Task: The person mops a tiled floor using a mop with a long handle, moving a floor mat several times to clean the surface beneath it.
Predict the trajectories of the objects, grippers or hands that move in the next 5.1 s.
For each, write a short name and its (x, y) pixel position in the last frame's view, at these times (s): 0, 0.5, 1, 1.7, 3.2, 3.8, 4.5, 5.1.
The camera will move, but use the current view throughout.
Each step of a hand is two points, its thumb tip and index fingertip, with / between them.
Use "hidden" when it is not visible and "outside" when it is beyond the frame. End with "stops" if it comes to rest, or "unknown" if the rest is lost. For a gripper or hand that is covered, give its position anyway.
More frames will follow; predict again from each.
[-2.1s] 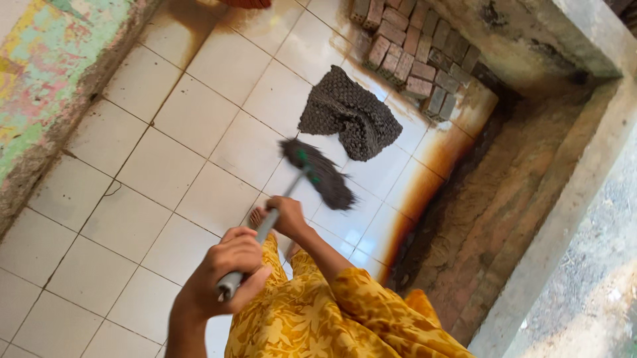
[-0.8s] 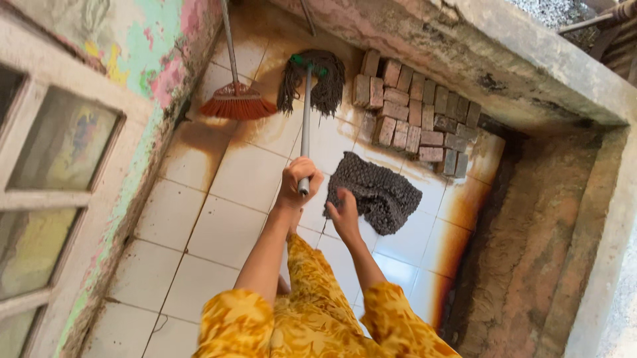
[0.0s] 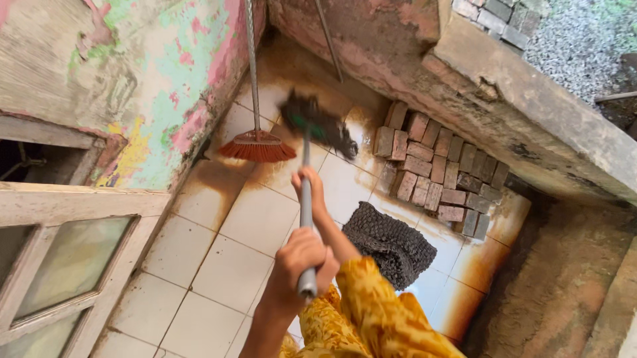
string mop with grey handle: (306, 157) (314, 164) (336, 185) (244, 351) outside outside outside outside
left hand: (331, 254)/(316, 265) (296, 247)/(279, 258) (332, 292)/(313, 296) outside outside outside outside outside
right hand: (294, 176)/(300, 179) (288, 189)/(293, 192) (320, 201)/(328, 206) (241, 337)/(249, 342) outside outside outside outside

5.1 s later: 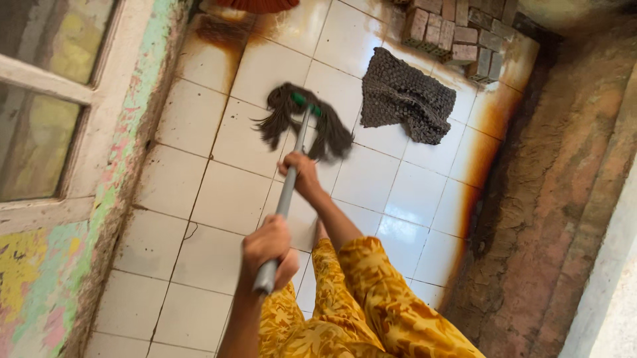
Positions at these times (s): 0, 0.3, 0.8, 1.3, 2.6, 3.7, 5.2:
string mop with grey handle: (300, 144) (343, 106) (416, 182) (445, 223) (468, 263) (487, 273) outside
left hand: (284, 250)/(270, 255) (355, 196)/(345, 201) (417, 284)/(403, 277) (409, 289)/(402, 288) (450, 343)/(442, 344) (470, 355)/(469, 353) outside
right hand: (278, 164)/(287, 167) (320, 140)/(325, 127) (375, 203)/(380, 200) (402, 239)/(409, 239) (437, 259)/(433, 260) (442, 261)/(438, 262) outside/(247, 352)

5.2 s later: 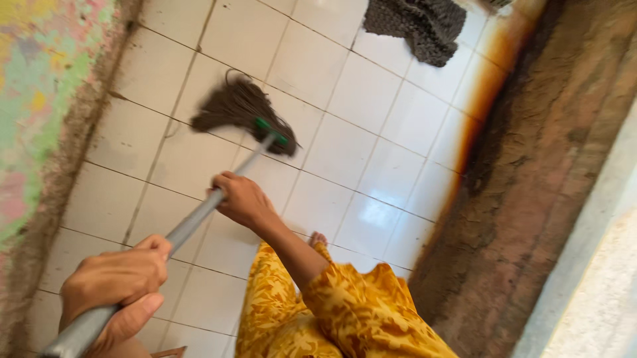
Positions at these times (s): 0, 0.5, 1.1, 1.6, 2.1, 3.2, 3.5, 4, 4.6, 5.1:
string mop with grey handle: (242, 167) (395, 237) (190, 74) (96, 107) (0, 165) outside outside (81, 101) outside outside
left hand: (165, 301)/(133, 301) (357, 297)/(352, 298) (186, 181)/(181, 193) (16, 236)/(22, 235) outside outside outside (48, 133)/(60, 149) outside outside
right hand: (213, 196)/(219, 192) (365, 232)/(369, 235) (217, 125)/(209, 107) (123, 158)/(138, 153) (77, 220)/(79, 218) (48, 237)/(53, 230) (68, 220)/(80, 216) (133, 111)/(145, 99) (81, 238)/(87, 229) outside

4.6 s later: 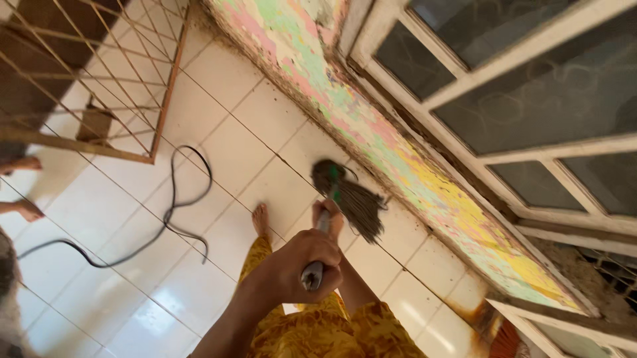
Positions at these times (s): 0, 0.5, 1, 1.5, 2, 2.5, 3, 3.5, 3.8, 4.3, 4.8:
string mop with grey handle: (330, 197) (235, 90) (374, 212) (312, 155) (183, 40) (306, 132) (428, 251) (301, 151) (210, 68) (299, 134) (463, 281)
left hand: (338, 272)/(332, 260) (207, 136)/(184, 132) (332, 228)/(330, 216) (273, 179)/(262, 162) (174, 86)/(161, 86) (230, 142)/(213, 136) (393, 269)/(386, 263) (274, 200)/(264, 192) (217, 125)/(208, 129) (193, 146)/(177, 141) (438, 305)/(435, 301)
right hand: (312, 210)/(317, 214) (216, 124)/(224, 129) (347, 217)/(348, 221) (294, 172)/(299, 179) (175, 82)/(183, 85) (273, 151)/(275, 152) (396, 246)/(397, 252) (278, 167)/(285, 175) (196, 106)/(204, 108) (249, 148)/(254, 148) (421, 273)/(427, 275)

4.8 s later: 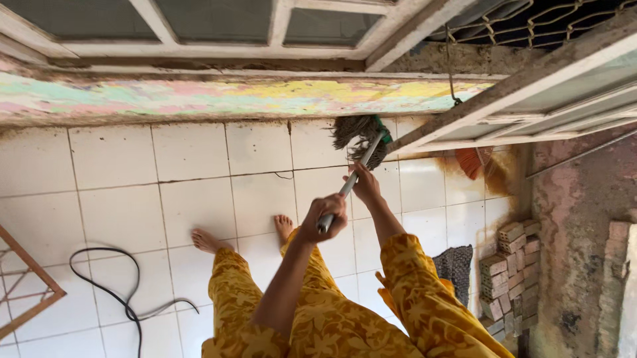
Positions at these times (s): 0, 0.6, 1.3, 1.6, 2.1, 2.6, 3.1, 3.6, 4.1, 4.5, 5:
string mop with grey handle: (364, 161) (258, 200) (154, 220) (180, 221) (292, 230) (163, 234) (93, 242) (218, 232) (168, 154) (190, 122) (182, 110)
left hand: (341, 214)/(334, 216) outside outside outside outside outside outside outside outside outside outside
right hand: (343, 176)/(349, 173) (229, 253)/(237, 251) (97, 351)/(92, 326) (124, 338)/(121, 329) (223, 319)/(233, 315) (88, 336)/(102, 331) (7, 355)/outside (123, 340)/(129, 332) (60, 244)/(73, 244) (87, 134)/(109, 112) (92, 99)/(93, 55)

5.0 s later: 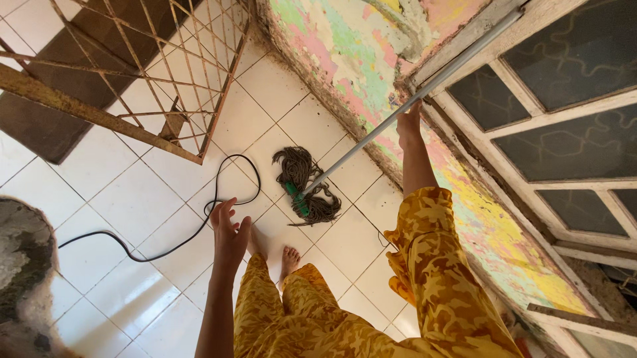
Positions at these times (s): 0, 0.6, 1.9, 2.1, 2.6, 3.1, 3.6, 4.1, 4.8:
string mop with grey handle: (363, 142) (385, 156) stops
black cord: (208, 214) (208, 214) (208, 214) (222, 218) (197, 253) (152, 267) (188, 184) (135, 18) (113, 22)
left hand: (249, 221)/(235, 201) (253, 227)/(249, 216) (212, 249)/(209, 246) (199, 245)/(198, 242) (211, 257)/(190, 249) (154, 262)/(143, 252) (105, 237)/(52, 207) (104, 111)/(98, 96) (118, 78)/(121, 72)
right hand: (398, 115)/(421, 100) (290, 186)/(290, 182) (231, 209)/(219, 203) (233, 212)/(227, 209) (220, 250)/(219, 249) (179, 271)/(175, 259) (182, 159)/(190, 161) outside outside

